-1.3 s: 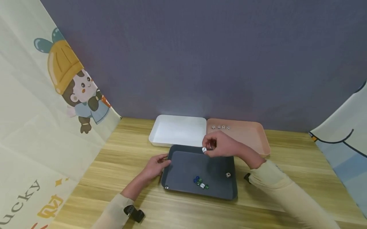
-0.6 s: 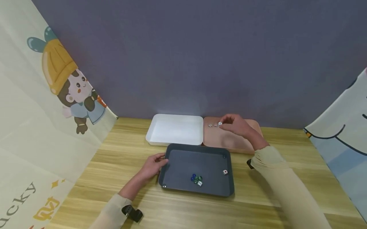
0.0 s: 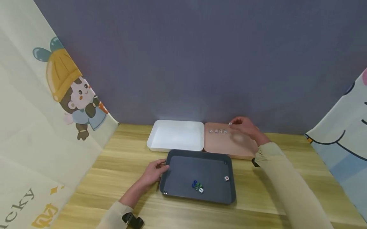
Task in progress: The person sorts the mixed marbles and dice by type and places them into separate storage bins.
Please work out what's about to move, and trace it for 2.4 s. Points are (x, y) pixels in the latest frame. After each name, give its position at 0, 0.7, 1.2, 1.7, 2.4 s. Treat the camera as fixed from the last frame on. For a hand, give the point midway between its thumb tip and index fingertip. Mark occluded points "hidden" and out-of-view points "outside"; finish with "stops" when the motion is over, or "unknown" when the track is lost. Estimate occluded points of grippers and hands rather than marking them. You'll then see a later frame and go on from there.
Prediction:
white die: (230, 124) (232, 123) (230, 128) (230, 131) (230, 132)
right hand: (232, 125) (235, 125) (233, 129) (232, 132) (232, 134)

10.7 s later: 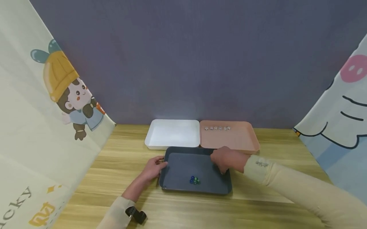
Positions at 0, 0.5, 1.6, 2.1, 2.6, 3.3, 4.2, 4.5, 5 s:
white die: hidden hidden (205, 162) (207, 154) (209, 142) (206, 125) (205, 125) (204, 127) (203, 129)
right hand: (224, 170) (222, 168) (208, 165) (209, 159) (211, 145) (207, 127) (206, 127) (205, 128) (204, 131)

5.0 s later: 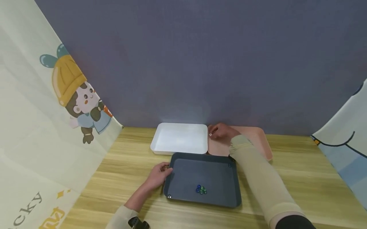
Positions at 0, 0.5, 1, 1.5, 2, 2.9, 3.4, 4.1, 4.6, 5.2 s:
left hand: (173, 168) (173, 168) (173, 168) (173, 168) (173, 168) (172, 168) (172, 168) (214, 155) (227, 167) (231, 172)
right hand: (212, 136) (212, 137) (215, 130) (219, 139) (237, 164) (238, 175) stops

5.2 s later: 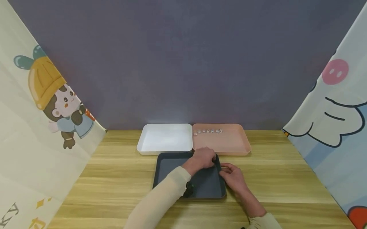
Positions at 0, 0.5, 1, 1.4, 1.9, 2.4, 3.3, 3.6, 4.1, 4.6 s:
light blue glass marble: (214, 160) (214, 162) (212, 159) (191, 149) (170, 140) (167, 134) (178, 127) (180, 127) (187, 131) (187, 131)
left hand: (215, 166) (218, 166) (215, 162) (194, 151) (174, 142) (171, 136) (181, 130) (184, 130) (184, 128) (195, 132)

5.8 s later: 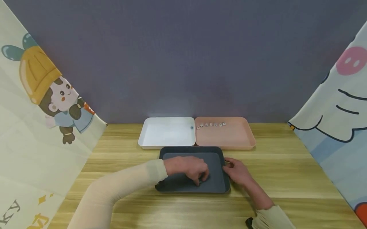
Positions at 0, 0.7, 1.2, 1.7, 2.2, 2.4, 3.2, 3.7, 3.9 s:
clear glass marble: hidden (207, 165) (194, 145) (184, 123) (180, 114) (181, 114) (180, 121) hidden hidden
left hand: (201, 186) (209, 168) (196, 147) (187, 125) (183, 114) (183, 116) (183, 120) (188, 123) (196, 141)

